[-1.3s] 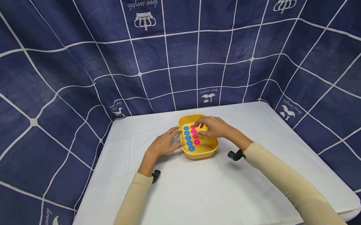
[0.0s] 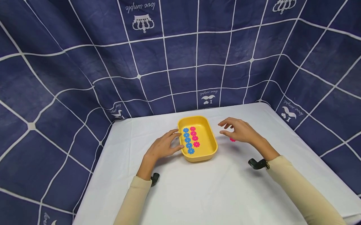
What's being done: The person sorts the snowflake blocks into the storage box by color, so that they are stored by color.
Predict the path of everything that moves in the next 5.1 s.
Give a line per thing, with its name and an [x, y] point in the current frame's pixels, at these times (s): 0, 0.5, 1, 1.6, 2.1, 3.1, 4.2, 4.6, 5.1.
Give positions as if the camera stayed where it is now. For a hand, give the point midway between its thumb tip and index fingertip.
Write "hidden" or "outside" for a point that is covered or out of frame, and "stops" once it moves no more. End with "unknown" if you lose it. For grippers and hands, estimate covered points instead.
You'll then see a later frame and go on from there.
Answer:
pink snowflake block: [232, 139] [232, 139] [232, 139] [232, 139] [233, 138] [233, 139] [232, 134] [233, 131] [234, 130]
right hand: [219, 131] [227, 128] [229, 131] [233, 136] [233, 139] [233, 142] [234, 136] [234, 133] [234, 131]

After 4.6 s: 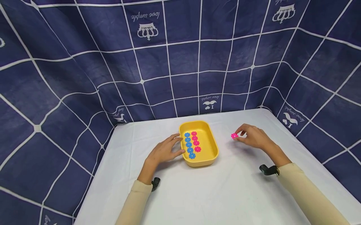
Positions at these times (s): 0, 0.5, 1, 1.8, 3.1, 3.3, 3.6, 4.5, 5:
pink snowflake block: [234, 136] [235, 134] [234, 134] [224, 136] [206, 141] [204, 141] [201, 142] [195, 144] [196, 147]
right hand: [236, 138] [236, 136] [235, 137] [224, 138] [206, 143] [204, 144] [201, 144] [195, 146] [195, 148]

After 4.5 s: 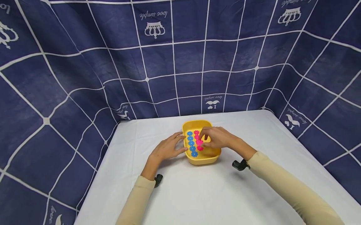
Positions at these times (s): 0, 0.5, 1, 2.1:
pink snowflake block: [199, 142] [199, 145] [200, 148] [201, 153]
right hand: [199, 144] [198, 146] [199, 150] [200, 155]

